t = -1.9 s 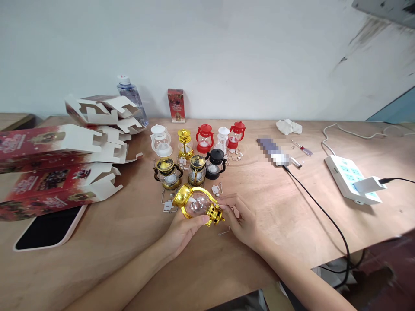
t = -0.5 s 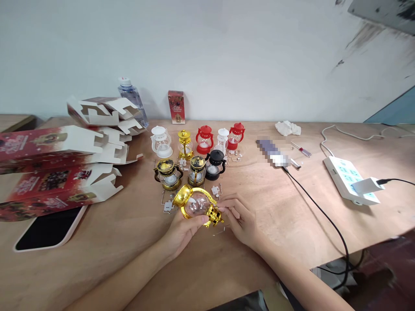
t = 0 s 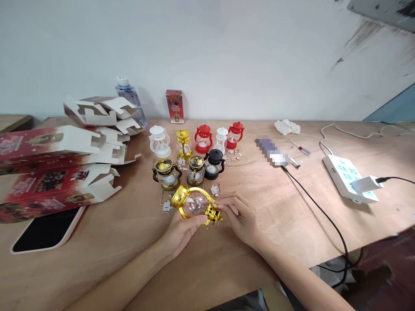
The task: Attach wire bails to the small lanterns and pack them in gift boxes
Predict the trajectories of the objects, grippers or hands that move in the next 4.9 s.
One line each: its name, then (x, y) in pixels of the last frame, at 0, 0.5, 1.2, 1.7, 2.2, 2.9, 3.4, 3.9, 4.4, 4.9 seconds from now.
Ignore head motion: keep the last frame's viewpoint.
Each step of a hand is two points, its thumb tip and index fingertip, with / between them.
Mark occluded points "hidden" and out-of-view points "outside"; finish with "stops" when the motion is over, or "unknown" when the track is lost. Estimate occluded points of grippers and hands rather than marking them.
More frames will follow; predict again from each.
large gold lantern: (195, 204) (195, 204) (193, 204) (192, 200) (187, 196) stops
wire bail: (217, 225) (216, 225) (214, 224) (214, 221) (210, 219) stops
left hand: (209, 216)/(207, 194) (208, 216)/(207, 195) (205, 219)/(207, 196) (202, 212)/(203, 192) (194, 203)/(194, 187) (197, 205)/(197, 187) (200, 207)/(198, 188) stops
right hand: (222, 204)/(215, 206) (223, 202)/(216, 206) (224, 202)/(219, 205) (215, 206)/(215, 208) (208, 209)/(211, 221) (212, 203)/(215, 218) (215, 199)/(214, 210) (208, 220)/(216, 211) (209, 221)/(219, 211) (209, 221)/(220, 212)

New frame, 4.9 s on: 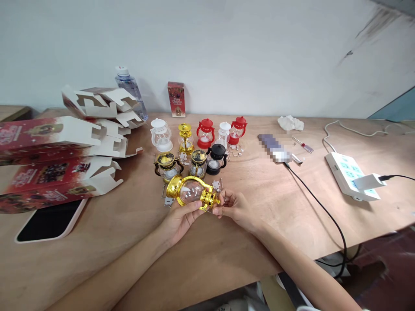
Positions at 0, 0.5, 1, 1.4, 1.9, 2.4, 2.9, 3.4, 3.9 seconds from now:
wire bail: (213, 212) (213, 212) (213, 212) (214, 210) (211, 210) (211, 212) (212, 210) (216, 194) (216, 191)
left hand: (204, 201)/(202, 182) (204, 202)/(203, 183) (205, 203)/(203, 183) (205, 205)/(205, 186) (191, 195)/(198, 181) (195, 197)/(199, 186) stops
right hand: (211, 215)/(222, 206) (212, 218)/(224, 207) (212, 214)/(225, 206) (212, 210)/(223, 206) (214, 213)/(223, 210) (214, 215)/(226, 212) (215, 210)/(225, 208) (217, 206)/(223, 205) (217, 201)/(220, 198)

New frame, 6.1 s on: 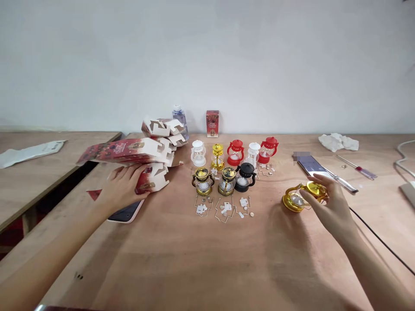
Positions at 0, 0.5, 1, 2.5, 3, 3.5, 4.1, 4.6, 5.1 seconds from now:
red Christmas gift box: (133, 182) (132, 164) (177, 196) (206, 207) (211, 215) (211, 211) (209, 210) (211, 212) (219, 220)
left hand: (150, 184)/(146, 166) (144, 169)/(145, 151) (180, 191)/(180, 166) (222, 231)/(229, 240) unknown
right hand: (300, 189)/(311, 175) (309, 190)/(328, 175) (252, 236)/(252, 224) (242, 241)/(241, 214) (243, 249)/(245, 214) (242, 242)/(243, 210) (244, 256)/(244, 213) (242, 232)/(242, 213) (253, 238)/(248, 223)

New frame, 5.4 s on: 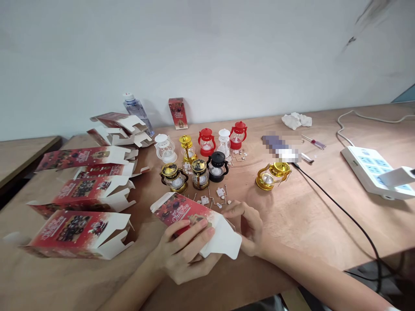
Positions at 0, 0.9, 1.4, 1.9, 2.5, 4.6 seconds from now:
red Christmas gift box: (193, 223) (216, 212) (208, 216) (206, 224) (207, 225) (216, 236)
left hand: (210, 243)/(213, 252) (216, 220)/(231, 195) (218, 235)/(195, 200) (218, 238)/(183, 209) (216, 239)/(184, 198) unknown
right hand: (229, 234)/(220, 220) (240, 202)/(223, 174) (213, 207)/(209, 190) (209, 204)/(206, 215) (213, 203)/(205, 194) outside

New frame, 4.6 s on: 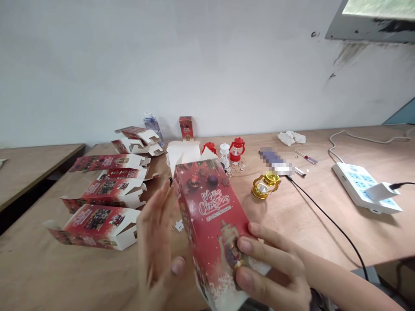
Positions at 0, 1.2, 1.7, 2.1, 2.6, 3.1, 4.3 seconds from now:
large gold lantern: (266, 185) (269, 188) (227, 206) (222, 217) (229, 211) (229, 212) (223, 233)
red Christmas gift box: (214, 225) (216, 232) (217, 232) (217, 231) (219, 230) (218, 226) (220, 234)
right hand: (221, 291)/(228, 301) (272, 188)/(276, 174) (236, 208)/(232, 181) (219, 226)/(220, 214) (230, 205)/(221, 193) (221, 218)/(212, 210) (224, 221)/(222, 176)

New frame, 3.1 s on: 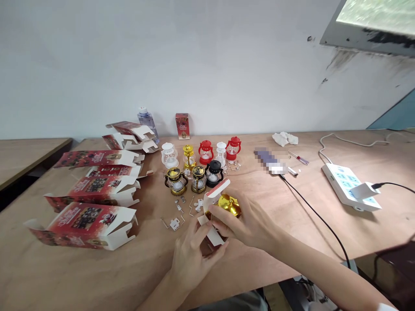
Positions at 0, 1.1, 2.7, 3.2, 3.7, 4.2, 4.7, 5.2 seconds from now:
large gold lantern: (226, 210) (220, 231) hidden hidden hidden hidden hidden hidden
red Christmas gift box: (214, 225) (216, 232) hidden (193, 126) stops
black lantern: (215, 174) (215, 174) (215, 174) (215, 174) (215, 174) (216, 211) (191, 225) (193, 206)
left hand: (222, 237)/(216, 224) (212, 246)/(217, 221) (217, 246)/(222, 229) (225, 245)/(223, 244) (220, 241)/(221, 240) (224, 239)/(211, 202) (208, 226)/(192, 202) (201, 211)/(187, 193)
right hand: (218, 216)/(209, 208) (221, 219)/(220, 174) unknown

